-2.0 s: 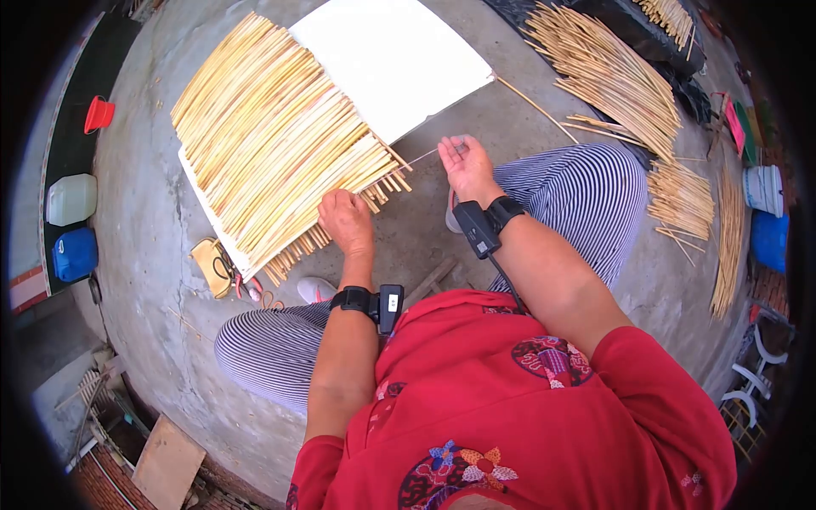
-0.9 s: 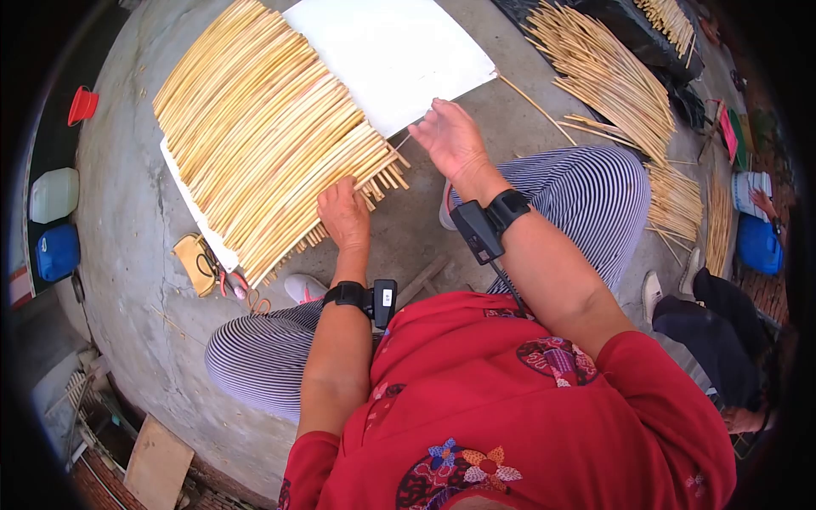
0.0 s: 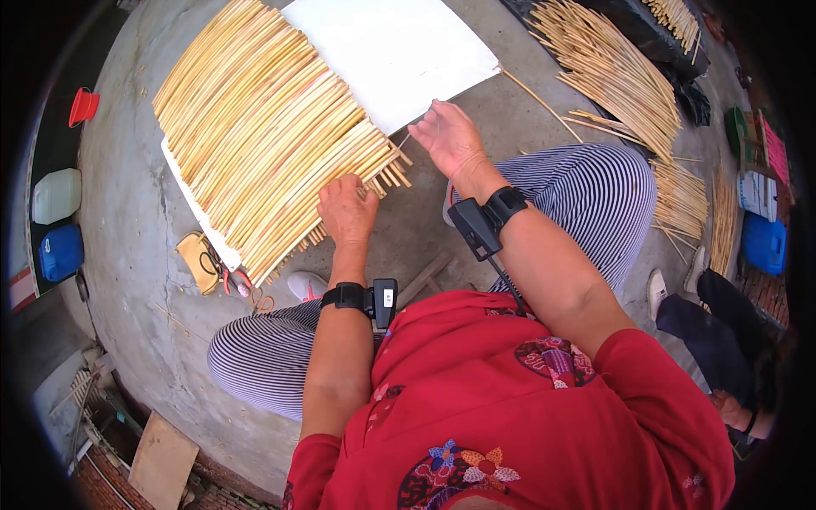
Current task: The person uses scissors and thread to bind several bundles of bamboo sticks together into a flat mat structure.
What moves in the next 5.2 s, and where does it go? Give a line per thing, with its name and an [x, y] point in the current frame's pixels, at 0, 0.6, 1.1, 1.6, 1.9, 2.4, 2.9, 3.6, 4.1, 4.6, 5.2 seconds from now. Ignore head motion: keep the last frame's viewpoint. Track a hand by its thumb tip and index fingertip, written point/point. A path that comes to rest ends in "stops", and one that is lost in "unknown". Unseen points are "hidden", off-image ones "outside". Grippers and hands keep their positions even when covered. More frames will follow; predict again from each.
white thread with needle: [403, 143] [403, 141] [400, 140] [402, 130] [396, 136] [393, 136] [403, 129] [403, 137] [393, 124] [349, 151] [263, 193]
left hand: [368, 194]/[358, 187] [362, 188]/[357, 188] [362, 188]/[357, 185] [360, 187]/[357, 183] [357, 191]/[351, 186] [364, 189]/[355, 186] [362, 187]/[358, 179] [360, 190]/[357, 183] [365, 185]/[361, 180] [358, 185]/[359, 180] [172, 285]/[164, 272]
right hand: [436, 103]/[435, 106] [437, 101]/[435, 103] [432, 100]/[428, 103] [415, 89]/[413, 91] [416, 95]/[415, 96] [419, 94]/[419, 96] [412, 83]/[412, 83] [431, 82]/[429, 84] [420, 75]/[419, 77] [336, 101]/[335, 105] [247, 180]/[255, 178]

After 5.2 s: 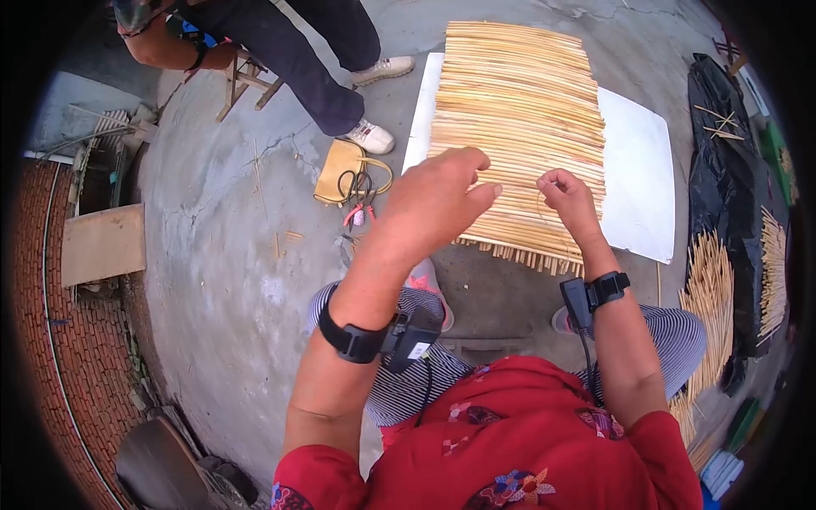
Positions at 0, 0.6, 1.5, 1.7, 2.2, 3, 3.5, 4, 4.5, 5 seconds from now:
orange-handled scissors: [349, 250] [349, 250] [296, 241] [393, 243] [576, 264] [595, 254] [626, 262] [617, 266] [591, 290] [578, 295]
white thread with needle: [538, 201] [495, 219] [547, 207] [557, 224] [584, 250] [589, 266] [534, 281] [559, 269] stops
left hand: [491, 189]/[475, 165] [349, 252]/[349, 255] [294, 242]/[299, 243] [403, 249]/[406, 240] [580, 264]/[580, 266] [606, 262]/[600, 265] [519, 271]/[511, 268] [563, 272]/[554, 264] [561, 265]/[560, 270] [564, 269]/[565, 273]
right hand: [540, 182]/[542, 186] [490, 205]/[494, 208] [551, 202]/[549, 196] [565, 218]/[558, 208] [589, 248]/[586, 247] [606, 274]/[610, 266] [629, 259]/[626, 262] [625, 258]/[619, 271] [600, 280]/[589, 298] [588, 290]/[577, 307]

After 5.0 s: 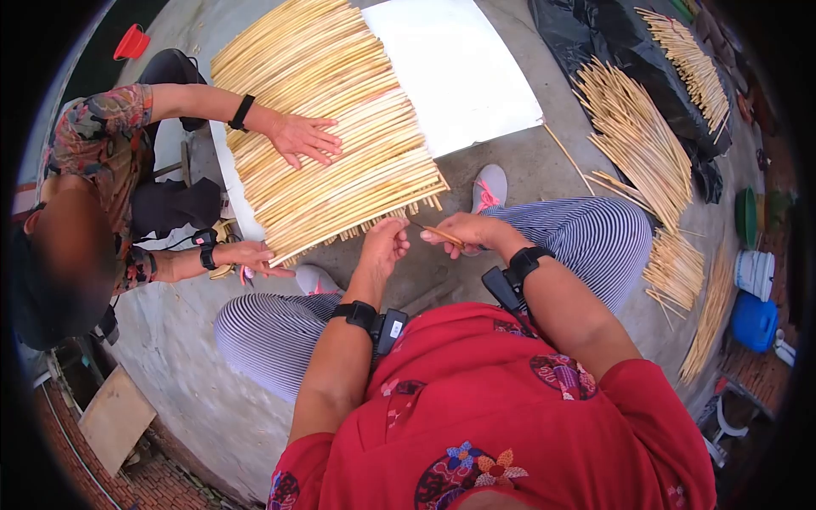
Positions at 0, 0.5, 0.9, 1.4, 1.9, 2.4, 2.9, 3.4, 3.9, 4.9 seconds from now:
orange-handled scissors: [436, 232] [433, 224] [430, 221] [430, 198] [452, 117] [456, 108] stops
white thread with needle: [402, 221] [404, 218] [402, 217] [401, 231] [309, 224] [309, 291] [325, 338] [358, 349] [343, 345] [354, 333]
left hand: [401, 221]/[405, 224] [404, 220]/[406, 220] [404, 222]/[406, 221] [407, 235]/[412, 235] [306, 218]/[317, 220] [300, 279]/[308, 269] [321, 340]/[320, 335] [342, 344]/[342, 339] [341, 349]/[336, 339] [346, 339]/[344, 335]
right hand: [423, 233]/[438, 245] [416, 229]/[434, 236] [413, 226]/[431, 234] [414, 208]/[426, 211] [444, 127]/[453, 115] [308, 293]/[290, 277] [333, 347]/[333, 339] [355, 339]/[356, 330] [348, 353]/[349, 342] [361, 326]/[359, 328]

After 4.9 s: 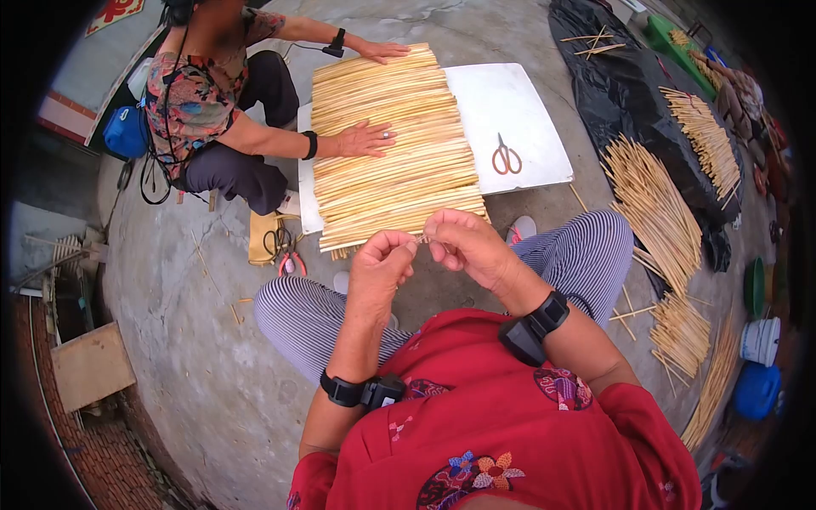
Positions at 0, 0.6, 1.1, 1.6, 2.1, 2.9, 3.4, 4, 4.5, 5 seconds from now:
white thread with needle: [422, 238] [426, 239] [435, 251] [440, 239] [432, 232] [429, 228] [417, 238] [394, 248] [382, 256] [399, 223]
left hand: [412, 245]/[411, 241] [422, 248]/[422, 246] [427, 261]/[430, 259] [431, 254]/[435, 248] [414, 225]/[416, 223] [406, 215]/[411, 216] [398, 219]/[401, 221] [302, 232]/[309, 230] [270, 269]/[275, 269] [292, 271]/[297, 272]
right hand: [432, 229]/[427, 235] [432, 232]/[432, 237] [433, 224]/[432, 227] [438, 216]/[436, 219] [443, 208]/[418, 215] [448, 191]/[422, 197] [431, 237]/[420, 217] [443, 269]/[435, 267] [451, 247]/[447, 252] [482, 168]/[484, 169]

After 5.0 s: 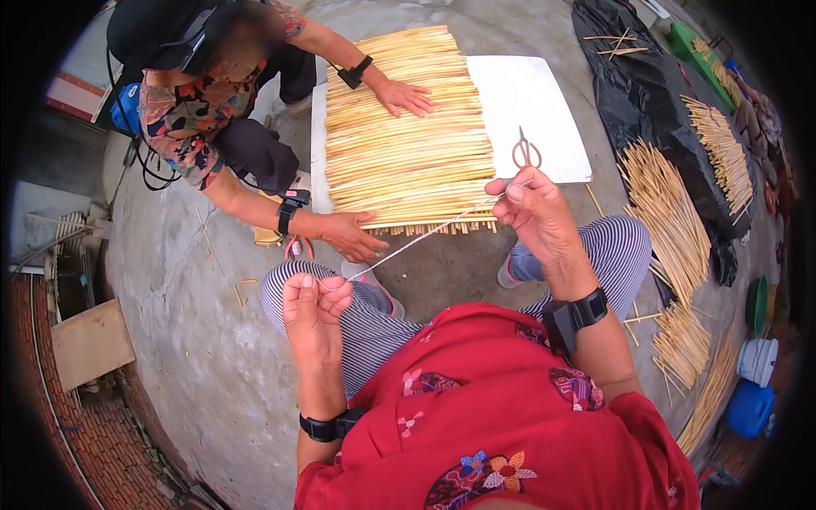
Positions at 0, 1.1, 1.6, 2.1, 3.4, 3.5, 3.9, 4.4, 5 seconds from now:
white thread with needle: [421, 238] [451, 241] [464, 253] [415, 227] [468, 253] [469, 247] [469, 231] [489, 238] [522, 230]
left hand: [305, 279]/[310, 280] [344, 311]/[341, 310] [360, 332]/[365, 337] [283, 271]/[290, 276] [385, 324]/[377, 328] [385, 315]/[377, 314] [375, 283]/[370, 283] [397, 278]/[387, 260] [439, 251]/[431, 255]
right hand: [512, 186]/[513, 186] [585, 159]/[580, 159] [580, 163]/[576, 161] [542, 183]/[538, 181] [572, 164]/[565, 161] [577, 166]/[570, 162] [585, 168]/[578, 162] [601, 174]/[597, 172] [600, 180]/[590, 174]

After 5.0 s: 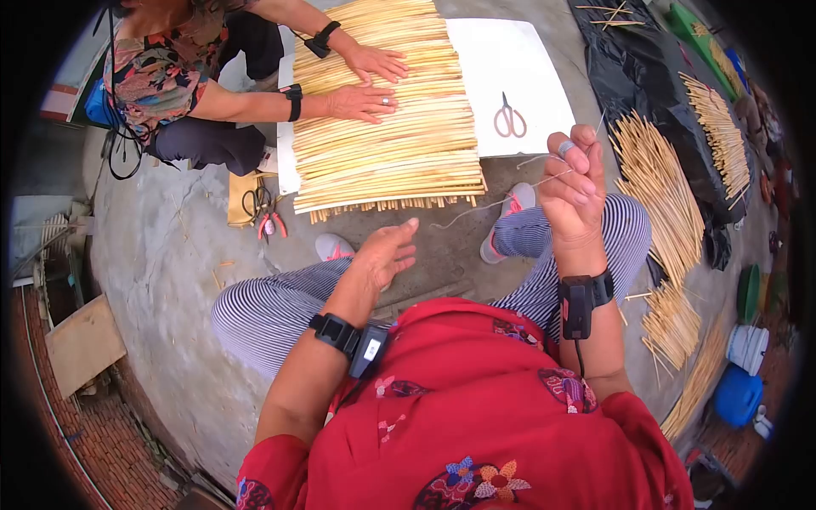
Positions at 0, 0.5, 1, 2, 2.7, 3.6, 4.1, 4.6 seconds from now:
white thread with needle: [504, 200] [483, 183] [414, 181] [425, 168] [445, 189] [422, 172] stops
left hand: [412, 225]/[405, 228] [401, 188]/[397, 191] [400, 190]/[401, 188] [401, 185]/[405, 185] stops
right hand: [600, 144]/[588, 135] [501, 181]/[492, 178] [416, 173]/[419, 169] [423, 165]/[425, 166] [449, 189]/[452, 187] [422, 146]/[423, 156] [422, 153]/[423, 162] [422, 155]/[423, 162]

